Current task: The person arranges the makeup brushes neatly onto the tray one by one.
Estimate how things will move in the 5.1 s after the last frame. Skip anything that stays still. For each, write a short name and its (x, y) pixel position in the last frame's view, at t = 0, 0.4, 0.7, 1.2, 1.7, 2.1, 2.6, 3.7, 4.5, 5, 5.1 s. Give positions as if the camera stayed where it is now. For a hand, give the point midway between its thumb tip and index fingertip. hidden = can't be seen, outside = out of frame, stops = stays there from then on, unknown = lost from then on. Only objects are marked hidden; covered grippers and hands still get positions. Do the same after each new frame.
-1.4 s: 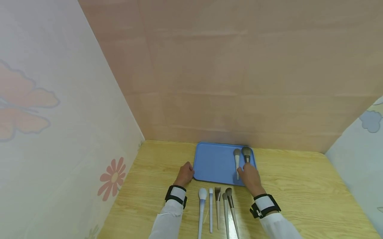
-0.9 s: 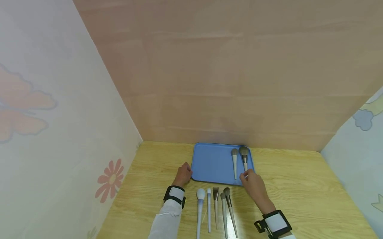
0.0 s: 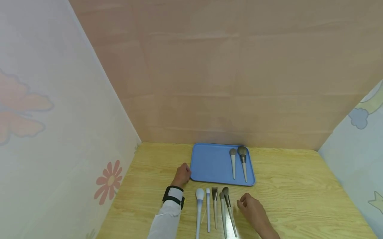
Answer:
angled dark-bristled makeup brush: (230, 211) (230, 211) (230, 211) (230, 211) (230, 211) (230, 211) (230, 211) (234, 207) (236, 199) (234, 193) (234, 191)
right hand: (244, 206) (242, 210) (240, 216) (237, 222) (236, 224) (236, 226) (236, 227) (240, 223) (242, 213) (240, 205) (240, 204)

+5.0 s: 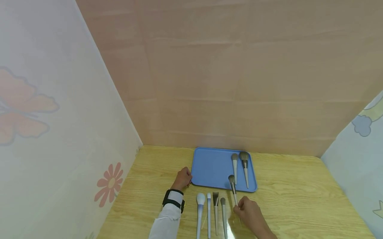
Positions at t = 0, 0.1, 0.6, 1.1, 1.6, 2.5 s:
angled dark-bristled makeup brush: (236, 198) (235, 197) (234, 192) (234, 185) (231, 179) (228, 170)
right hand: (242, 211) (241, 209) (240, 203) (239, 196) (235, 188) (233, 178)

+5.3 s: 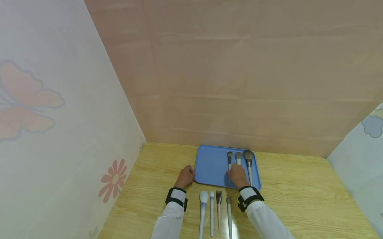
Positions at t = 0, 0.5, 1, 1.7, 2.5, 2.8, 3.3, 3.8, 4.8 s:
right hand: (234, 175) (234, 175) (234, 174) (234, 175) (235, 175) (238, 175) (243, 182) (242, 193) (235, 222)

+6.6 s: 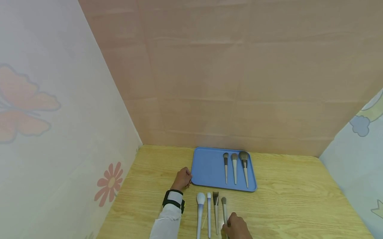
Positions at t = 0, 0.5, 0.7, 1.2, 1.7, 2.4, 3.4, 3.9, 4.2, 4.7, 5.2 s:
slim gray small-headed makeup brush: (226, 220) (226, 221) (226, 219) (228, 205) (226, 192) (220, 175) (217, 165) stops
right hand: (229, 230) (230, 231) (230, 229) (232, 214) (229, 199) (224, 180) (219, 171) stops

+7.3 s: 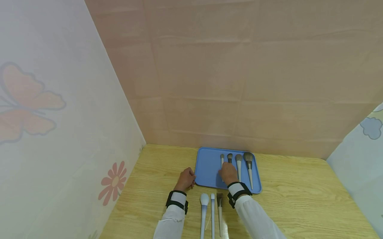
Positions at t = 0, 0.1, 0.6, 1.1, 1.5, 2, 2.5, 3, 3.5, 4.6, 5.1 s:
right hand: (226, 172) (226, 172) (225, 173) (228, 172) (234, 175) (237, 184) (233, 202) (232, 223) (228, 233) stops

